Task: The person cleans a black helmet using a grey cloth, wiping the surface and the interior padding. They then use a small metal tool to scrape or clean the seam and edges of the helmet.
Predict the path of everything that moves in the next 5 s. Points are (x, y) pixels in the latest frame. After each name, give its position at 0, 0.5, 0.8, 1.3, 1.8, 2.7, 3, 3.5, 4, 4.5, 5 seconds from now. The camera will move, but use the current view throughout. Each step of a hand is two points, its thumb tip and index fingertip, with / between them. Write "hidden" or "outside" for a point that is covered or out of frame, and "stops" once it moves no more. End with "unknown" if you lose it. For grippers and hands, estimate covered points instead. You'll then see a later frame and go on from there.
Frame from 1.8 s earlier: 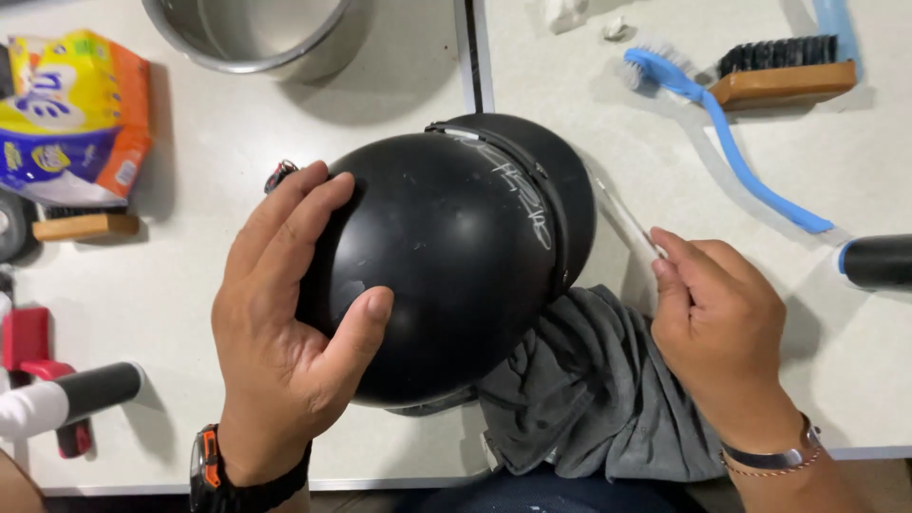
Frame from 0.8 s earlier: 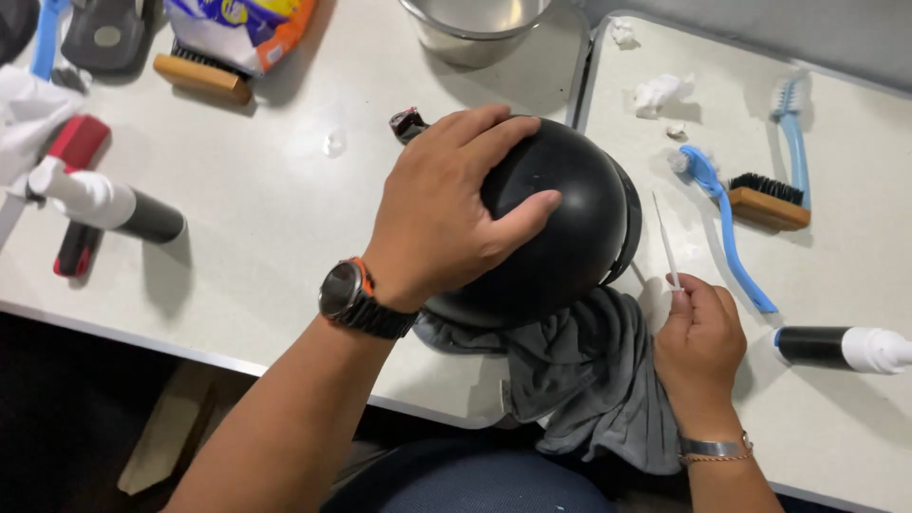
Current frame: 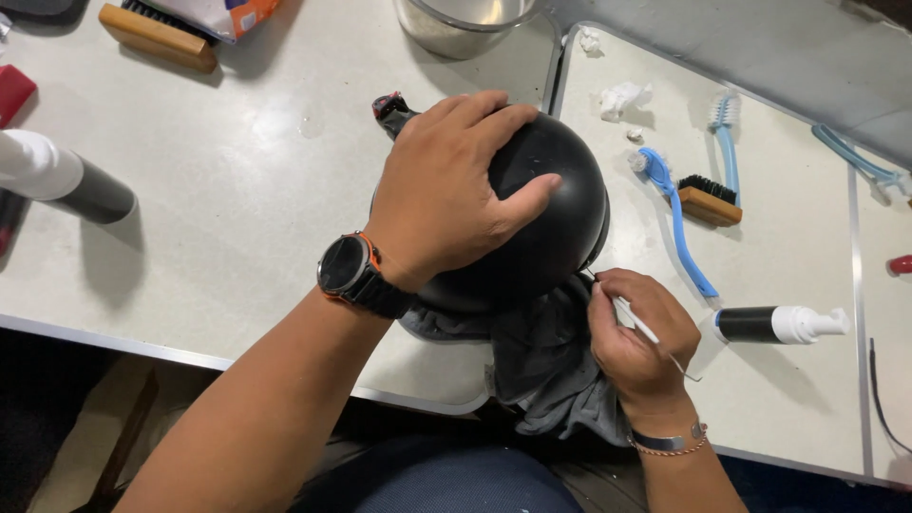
white-handled metal dental pick: (637, 322) (577, 340) (598, 349) (621, 354) (645, 348) (636, 350) (631, 350) (711, 311) (655, 255) (612, 301) (637, 306)
left hand: (553, 181)/(531, 116) (555, 180)/(542, 114) (557, 176)/(549, 114) (556, 177)/(551, 114) (562, 178)/(553, 115) (577, 180)/(557, 111) (576, 180)/(558, 111) (583, 180)/(558, 111) (576, 180)/(548, 110) stops
right hand: (607, 281)/(601, 287) (592, 307)/(585, 331) (600, 299)/(597, 309) (620, 297)/(616, 321) (629, 290)/(628, 296) (636, 292)/(618, 299) (630, 292)/(616, 303) (685, 271)/(681, 281) (634, 223)/(638, 230) (606, 264)/(603, 264) (621, 270)/(623, 273)

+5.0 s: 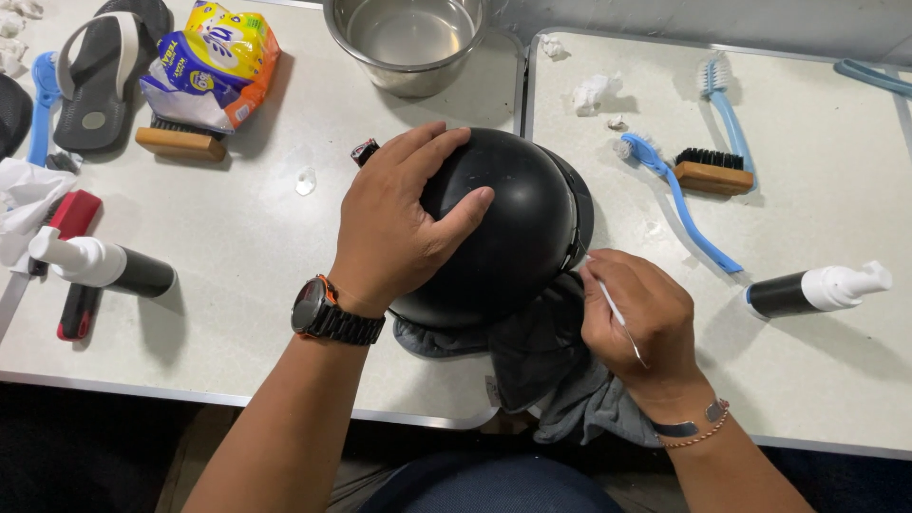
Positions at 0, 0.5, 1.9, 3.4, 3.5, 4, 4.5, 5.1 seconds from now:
white-handled metal dental pick: (608, 299) (589, 282) (568, 302) (582, 323) (596, 331) (644, 303) (606, 329) (634, 344)
right hand: (586, 265)/(589, 268) (588, 252)/(577, 246) (565, 280)/(564, 267) (574, 291)/(573, 285) (582, 298)/(581, 291) (627, 301)/(606, 309) (599, 339)/(599, 309) (633, 344)/(602, 345)

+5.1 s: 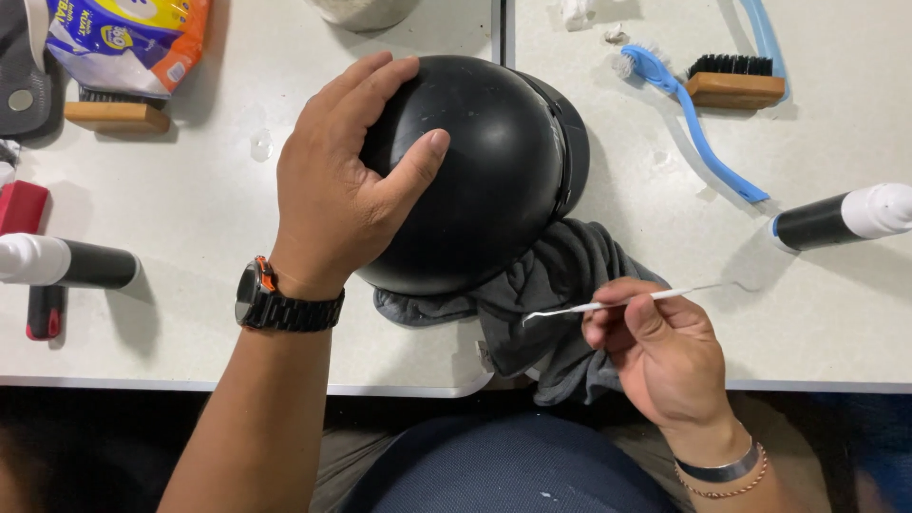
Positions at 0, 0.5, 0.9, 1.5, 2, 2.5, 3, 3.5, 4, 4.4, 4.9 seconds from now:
white-handled metal dental pick: (637, 298) (625, 296) (632, 287) (680, 197) (612, 171) (588, 196) (587, 197) (594, 189) (597, 177) (597, 178) (596, 188)
right hand: (636, 298)/(601, 300) (638, 277)/(605, 296) (639, 276)/(620, 282) (626, 187)/(644, 186) (584, 155)/(584, 154) (571, 174)/(566, 174) (570, 177)/(574, 170) (572, 168)/(578, 166) (574, 156)/(577, 159) (577, 159)/(576, 157) (578, 162)/(578, 157)

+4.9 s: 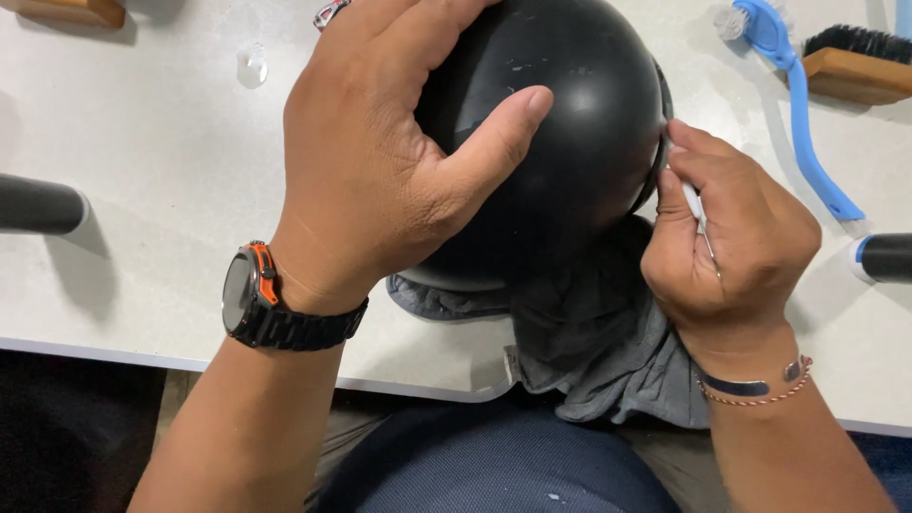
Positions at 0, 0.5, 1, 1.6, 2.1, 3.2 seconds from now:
white-handled metal dental pick: (691, 198) (691, 196) (689, 202) (682, 214) (682, 213) (677, 221)
left hand: (530, 92)/outside (534, 95)/outside (535, 93)/(486, 12) (532, 92)/(479, 39) (536, 86)/(468, 63) (536, 91)/(495, 26)
right hand: (675, 160)/(676, 153) (675, 161)/(675, 155) (670, 166)/(672, 163) (667, 175)/(669, 170) (669, 168)/(668, 168) (675, 187)/(665, 186)

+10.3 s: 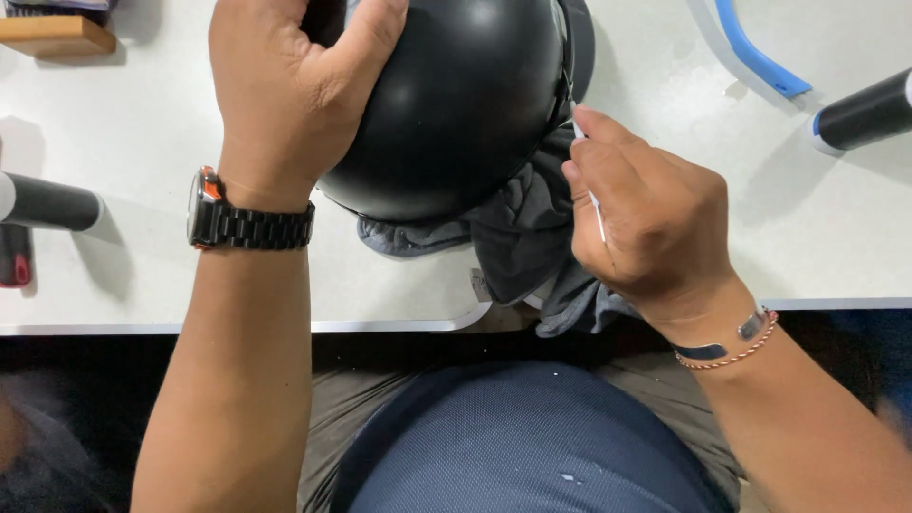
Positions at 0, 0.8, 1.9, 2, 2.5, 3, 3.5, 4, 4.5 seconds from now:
white-handled metal dental pick: (586, 165) (553, 143) (571, 158) (566, 152) (562, 193) (558, 187) (571, 181) (559, 170) (555, 152)
left hand: outside outside (394, 4)/outside (392, 3)/outside outside outside stops
right hand: (589, 157)/(580, 157) (574, 114)/(550, 113) (579, 131)/(550, 124) (582, 133)/(550, 128) (565, 166)/(545, 160) (575, 166)/(542, 161) (593, 166)/(550, 162) (566, 160)/(533, 158) (572, 118)/(540, 124)

